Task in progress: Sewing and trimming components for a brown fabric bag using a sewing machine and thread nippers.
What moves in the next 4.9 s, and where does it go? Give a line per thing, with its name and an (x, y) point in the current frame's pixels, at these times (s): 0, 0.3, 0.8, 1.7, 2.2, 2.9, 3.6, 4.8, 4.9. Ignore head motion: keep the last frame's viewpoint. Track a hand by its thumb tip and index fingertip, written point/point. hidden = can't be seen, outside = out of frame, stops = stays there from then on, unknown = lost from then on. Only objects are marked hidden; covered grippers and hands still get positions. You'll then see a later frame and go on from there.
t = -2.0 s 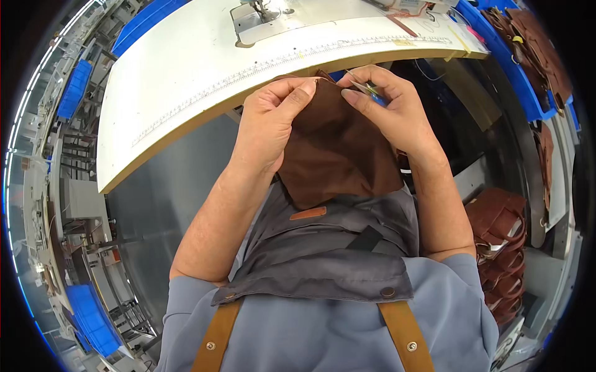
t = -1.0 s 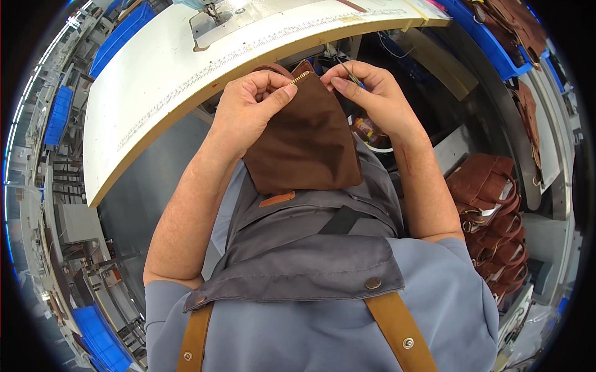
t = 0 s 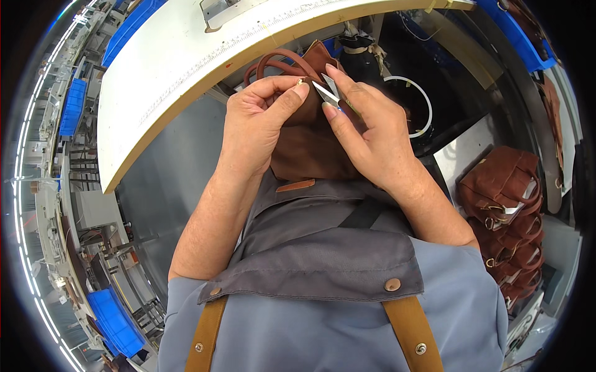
brown fabric bag: (310, 126) (308, 126) (310, 127) (324, 118) (313, 139) (292, 168) (277, 136) (282, 133) (282, 130)
thread nippers: (332, 96) (330, 98) (330, 98) (380, 70) (403, 79) (341, 151) (328, 148) stops
left hand: (303, 88)/(305, 81) (302, 91)/(306, 83) (302, 93)/(304, 84) (316, 73)/(316, 62) (313, 24)/(319, 23) (312, 123)/(309, 97) (299, 175)/(291, 164) (294, 171)/(294, 165) (294, 170)/(295, 165)
right hand: (329, 112)/(331, 70) (329, 114)/(328, 74) (329, 114)/(328, 74) (358, 57)/(343, 51) (375, 81)/(363, 87) (324, 171)/(314, 163) (312, 166)/(313, 160) (310, 172)/(308, 165) (309, 172)/(309, 165)

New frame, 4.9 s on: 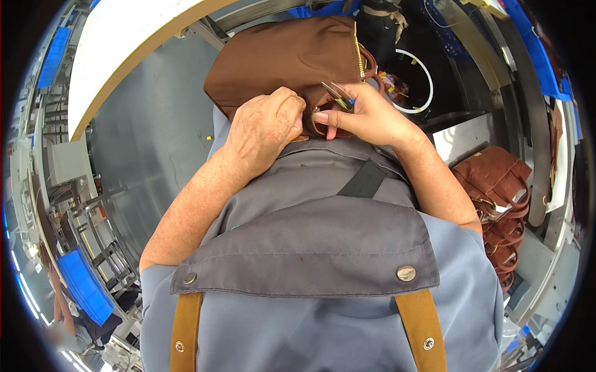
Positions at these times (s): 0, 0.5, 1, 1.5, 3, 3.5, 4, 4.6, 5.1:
brown fabric bag: (289, 70) (290, 71) (283, 70) (277, 69) (274, 75) (285, 54) (285, 58) (285, 61) (289, 63)
thread nippers: (340, 98) (344, 95) (333, 90) (329, 83) (356, 91) (346, 102) (339, 98) (330, 103) (340, 101)
left hand: (294, 117)/(297, 111) (284, 119)/(292, 115) (280, 118)/(287, 102) (304, 114)/(276, 115) (292, 123)/(264, 142) (306, 95)/(286, 71) (287, 88)/(289, 80) (289, 92)/(293, 83) (305, 95)/(307, 71)
right hand: (314, 121)/(313, 114) (319, 117)/(322, 114) (303, 113)/(319, 111) (298, 106)/(312, 107) (330, 119)/(352, 117) (314, 110)/(314, 89) (325, 106)/(316, 87) (318, 110)/(313, 98) (323, 109)/(316, 100)

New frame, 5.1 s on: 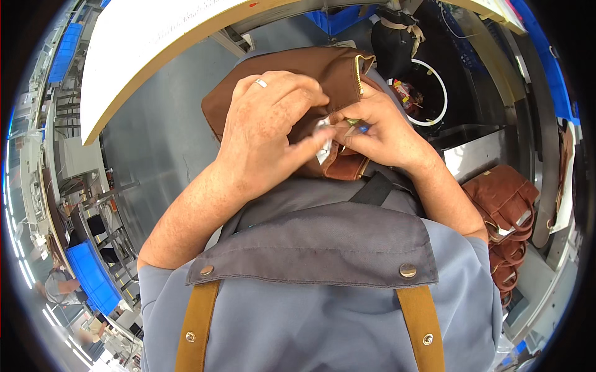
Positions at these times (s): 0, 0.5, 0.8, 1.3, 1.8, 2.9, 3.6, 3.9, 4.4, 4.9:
brown fabric bag: (303, 88) (299, 103) (307, 108) (311, 112) (309, 113) (313, 109) (316, 104) (317, 104) (312, 104) (308, 105)
thread nippers: (352, 127) (357, 105) (368, 103) (366, 100) (368, 96) (380, 105) (384, 104) (380, 99) (374, 98) (370, 97)
left hand: (317, 124)/(320, 101) (313, 97)/(314, 80) (317, 92)/(318, 76) (320, 96)/(324, 79) (325, 91)/(325, 84) (324, 105)/(341, 84) (331, 96)/(337, 87) (334, 102)/(340, 93) (334, 93)/(335, 89) (338, 89)/(333, 86)
right hand: (335, 135)/(328, 125) (342, 120)/(337, 111) (342, 117)/(350, 110) (340, 117)/(347, 111) (335, 108)/(340, 105) (342, 110)/(357, 103) (352, 104)/(353, 98) (355, 102)/(353, 104) (354, 98)/(346, 102) (336, 103)/(339, 103)

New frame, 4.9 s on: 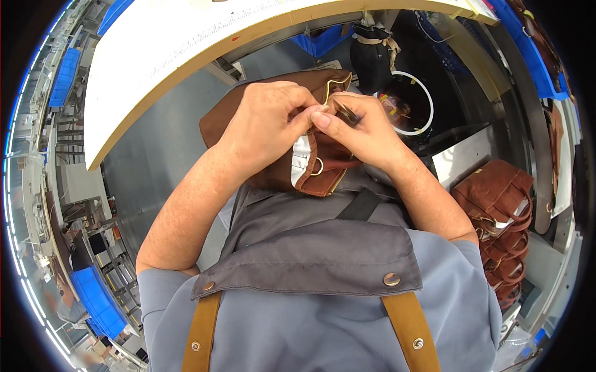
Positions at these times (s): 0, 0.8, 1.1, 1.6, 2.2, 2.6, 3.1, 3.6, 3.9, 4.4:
brown fabric bag: (291, 126) (289, 127) (289, 129) (281, 135) (290, 138) (413, 127) (356, 74) (319, 89) (315, 74) (276, 85)
thread nippers: (346, 113) (349, 100) (322, 91) (323, 105) (328, 76) (401, 101) (353, 110) (333, 141) (301, 115) (315, 123)
left hand: (316, 109)/(312, 107) (278, 89)/(271, 92) (302, 90)/(282, 76) (285, 98)/(283, 91) (270, 86)/(261, 84) (369, 102)/(374, 69) (256, 110)/(244, 117) (243, 99)/(236, 87) (262, 103)/(249, 108) (264, 132)/(254, 145)
right hand: (315, 122)/(320, 121) (316, 111)/(327, 126) (295, 93)/(300, 107) (295, 111)/(314, 120) (301, 87)/(306, 78) (405, 86)/(407, 72) (351, 101)/(355, 97) (324, 129)/(332, 122) (288, 107)/(284, 87) (296, 117)/(301, 112)

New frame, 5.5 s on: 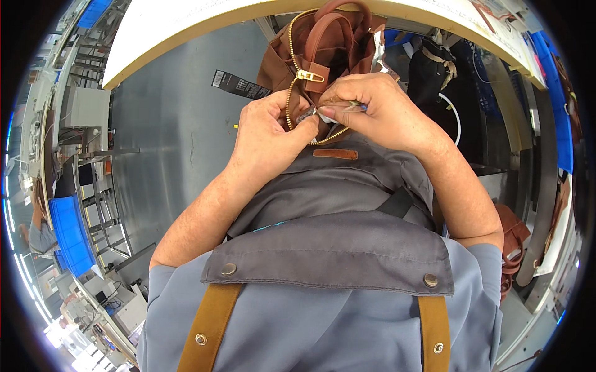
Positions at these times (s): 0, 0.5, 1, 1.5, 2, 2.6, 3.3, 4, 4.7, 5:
thread nippers: (346, 106) (347, 102) (346, 111) (348, 117) (331, 111) (327, 86) (313, 98) (323, 95) (328, 93) (335, 92)
left hand: (315, 119)/(306, 115) (320, 130)/(321, 121) (317, 134)/(321, 128) (314, 139)/(309, 140) (300, 124)/(292, 117) (308, 105)/(301, 87) (290, 95)/(287, 86) (293, 97)/(285, 92) (299, 93)/(299, 93) (301, 92)/(304, 91)
right hand: (326, 113)/(325, 109) (325, 118)/(325, 117) (331, 124)/(336, 120) (330, 127)/(329, 123) (321, 115)/(316, 104) (326, 90)/(327, 83) (314, 103)/(304, 90) (313, 101)/(314, 90) (323, 97)/(315, 89) (325, 95)/(315, 90)

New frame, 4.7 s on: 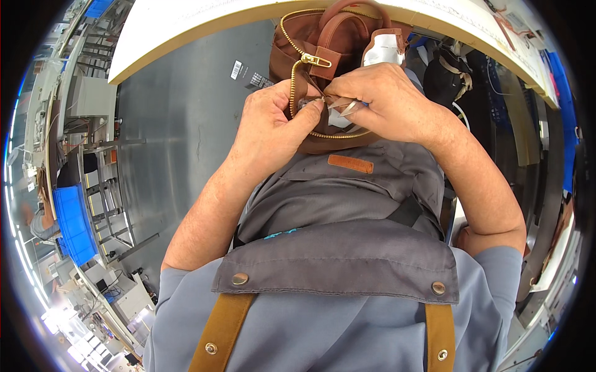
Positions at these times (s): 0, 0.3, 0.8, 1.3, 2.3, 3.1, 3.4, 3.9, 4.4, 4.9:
brown fabric bag: (335, 71) (333, 73) (336, 71) (337, 74) (337, 78) (336, 74) (336, 75) (339, 78) (335, 69) (338, 86)
thread nippers: (346, 105) (353, 105) (364, 100) (369, 110) (372, 119) (378, 116) (376, 113) (376, 110) (369, 112) (385, 97)
left hand: (316, 105)/(315, 104) (317, 103)/(320, 102) (324, 107)/(326, 108) (324, 109)/(325, 110) (329, 114)/(329, 126) (336, 109)/(324, 127) (335, 111)/(324, 127) (332, 126)/(316, 139) (323, 116)/(303, 135) (273, 117)/(269, 125)
right hand: (340, 110)/(332, 100) (342, 107)/(332, 101) (343, 108)/(336, 103) (340, 112)/(348, 110) (352, 119)/(344, 111) (352, 121)/(350, 114) (350, 110)/(350, 109) (351, 112)/(346, 113) (344, 114)/(342, 94) (378, 84)/(374, 79)

